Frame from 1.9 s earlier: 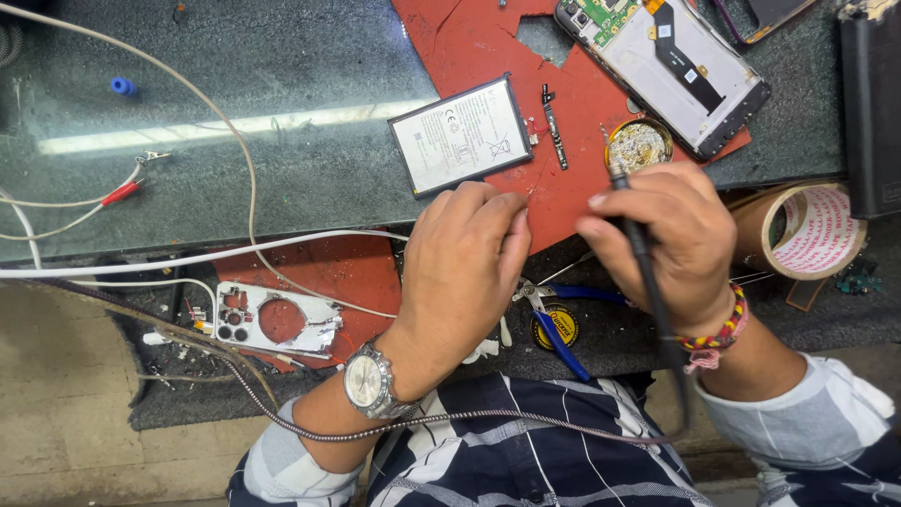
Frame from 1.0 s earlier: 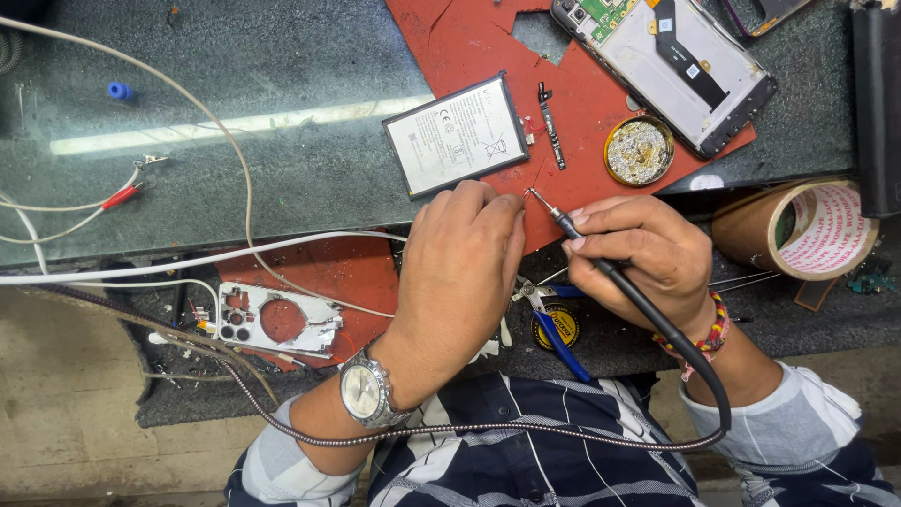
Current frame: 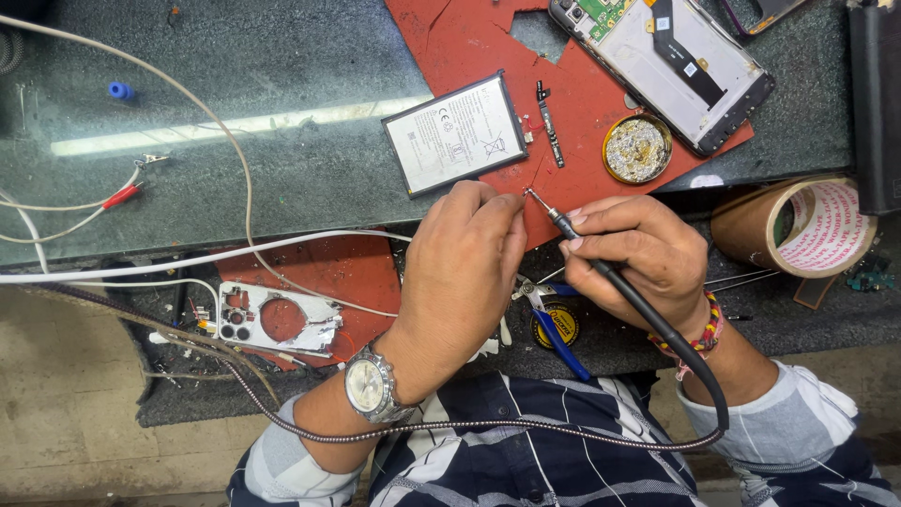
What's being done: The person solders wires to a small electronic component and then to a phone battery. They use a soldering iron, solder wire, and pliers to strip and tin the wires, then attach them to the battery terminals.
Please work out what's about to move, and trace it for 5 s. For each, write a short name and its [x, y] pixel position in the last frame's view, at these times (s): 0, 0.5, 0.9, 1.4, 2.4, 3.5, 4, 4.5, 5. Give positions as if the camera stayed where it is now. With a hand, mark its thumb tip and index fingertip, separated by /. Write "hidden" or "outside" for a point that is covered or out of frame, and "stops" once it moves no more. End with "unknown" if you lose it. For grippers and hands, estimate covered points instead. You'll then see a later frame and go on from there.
black soldering iron: [612, 276] [617, 277] [675, 260] [693, 243] [649, 267] [611, 277] stops
right hand: [563, 250]/[579, 243] [569, 250]/[583, 243] [636, 219]/[661, 220] [655, 206]/[679, 203] [603, 234]/[626, 227] [563, 246]/[575, 242] stops

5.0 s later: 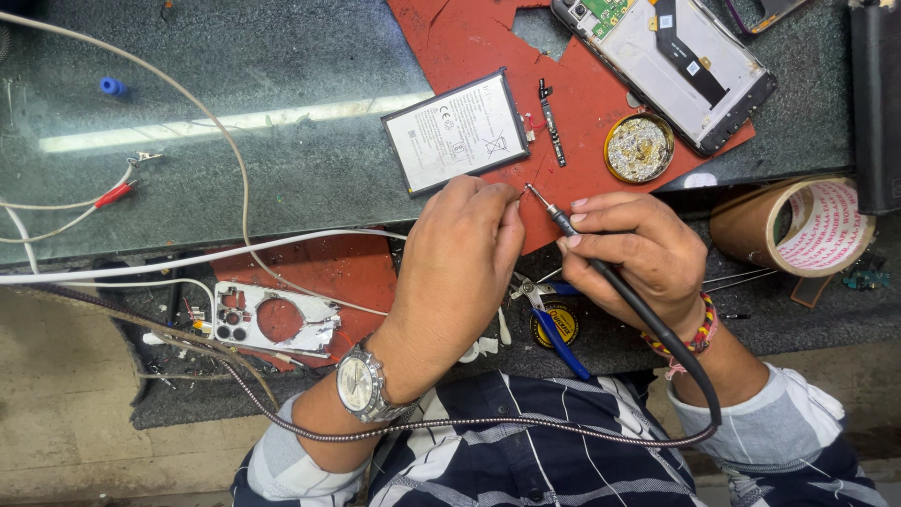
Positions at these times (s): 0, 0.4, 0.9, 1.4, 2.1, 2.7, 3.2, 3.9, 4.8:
black soldering iron: [608, 273] [607, 274] [609, 278] [608, 280] [610, 282] [609, 279] [636, 261] [632, 248] [627, 252]
short thin dark wire: [522, 194] [523, 195] [522, 194] [521, 196] [520, 197] [518, 198] [542, 175] [545, 159] [546, 163]
left hand: [515, 215]/[511, 196] [514, 216]/[510, 197] [513, 215]/[510, 199] [515, 215]/[511, 199] [513, 215]/[513, 196] [513, 216]/[509, 186] [536, 195]/[531, 159] [539, 180]/[532, 148] [548, 184]/[539, 150]
right hand: [561, 244]/[577, 240] [561, 245]/[576, 240] [563, 247]/[578, 242] [560, 249]/[576, 245] [564, 249]/[577, 245] [564, 246]/[582, 244] [589, 229]/[614, 226] [589, 220]/[613, 216] [584, 220]/[605, 216]

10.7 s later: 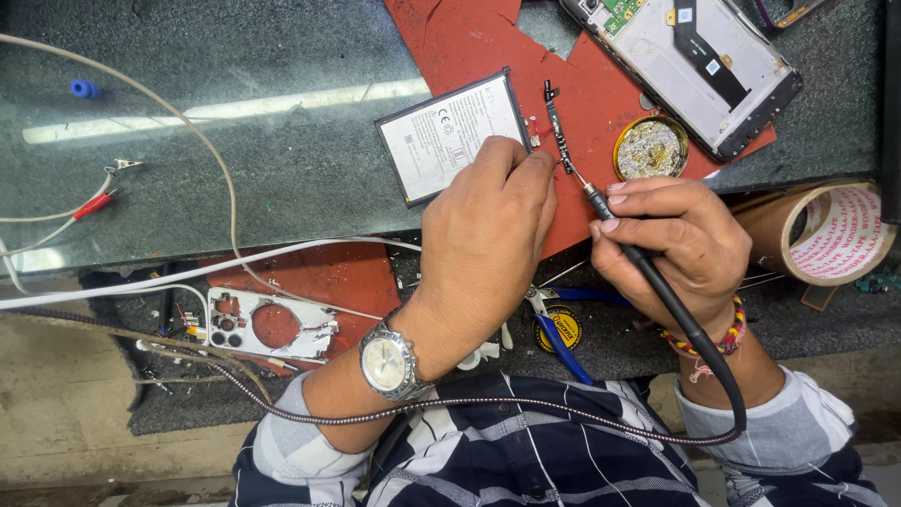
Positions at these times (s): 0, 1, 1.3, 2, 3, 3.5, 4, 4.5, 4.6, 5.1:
black soldering iron: [642, 262] [646, 258] [648, 258] [646, 257] [643, 254] [644, 266] [643, 273] [618, 281] [617, 280] [697, 266]
white phone battery: [455, 138] [458, 137] [452, 157] [440, 165] [445, 221] [435, 203] [447, 234] [454, 232] stops
short thin dark wire: [559, 162] [541, 171] stops
left hand: [551, 183]/[547, 162] [499, 186]/[476, 95] [493, 196]/[470, 129] [474, 197]/[460, 153] [462, 177]/[457, 158] [457, 207]/[445, 150] [472, 209]/[472, 166] [482, 202]/[484, 163] stops
right hand: [592, 230]/[615, 226] [600, 224]/[627, 224] [600, 224]/[627, 224] [599, 223]/[629, 223] [600, 224]/[632, 224] [600, 224]/[629, 224] [593, 238]/[621, 239] [569, 249]/[593, 245] [566, 250]/[593, 247] [654, 228]/[685, 227]

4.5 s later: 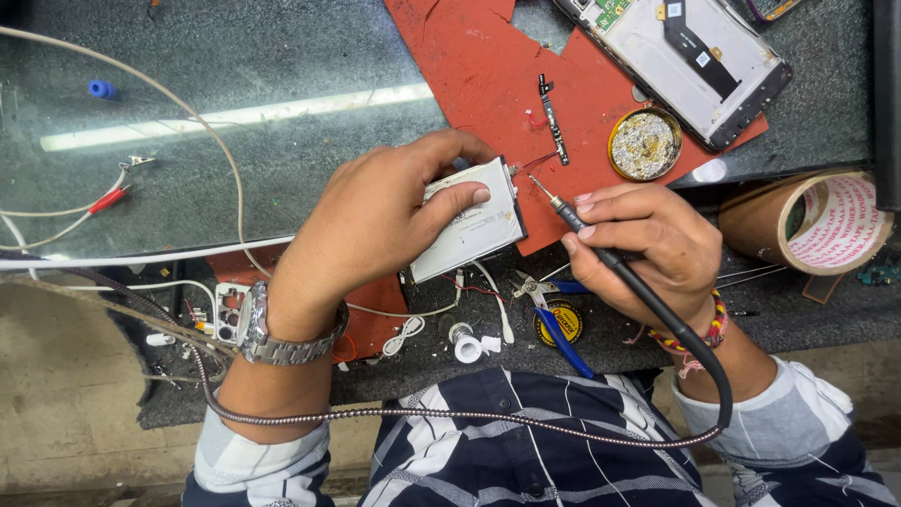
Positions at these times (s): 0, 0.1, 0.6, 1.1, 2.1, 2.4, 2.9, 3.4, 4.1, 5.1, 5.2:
black soldering iron: [617, 266] [616, 266] [694, 252] [693, 247] [603, 277] [600, 275] [593, 274] [586, 276] [581, 274] [581, 267] [584, 266]
right hand: [569, 237]/[592, 232] [566, 238]/[592, 233] [652, 216]/[681, 214] [654, 205]/[675, 206] [563, 250]/[585, 244] [554, 248]/[573, 242] [549, 249]/[565, 241] [541, 250]/[557, 242] [538, 247]/[553, 242] [544, 242]/[556, 235] [544, 241]/[559, 237]

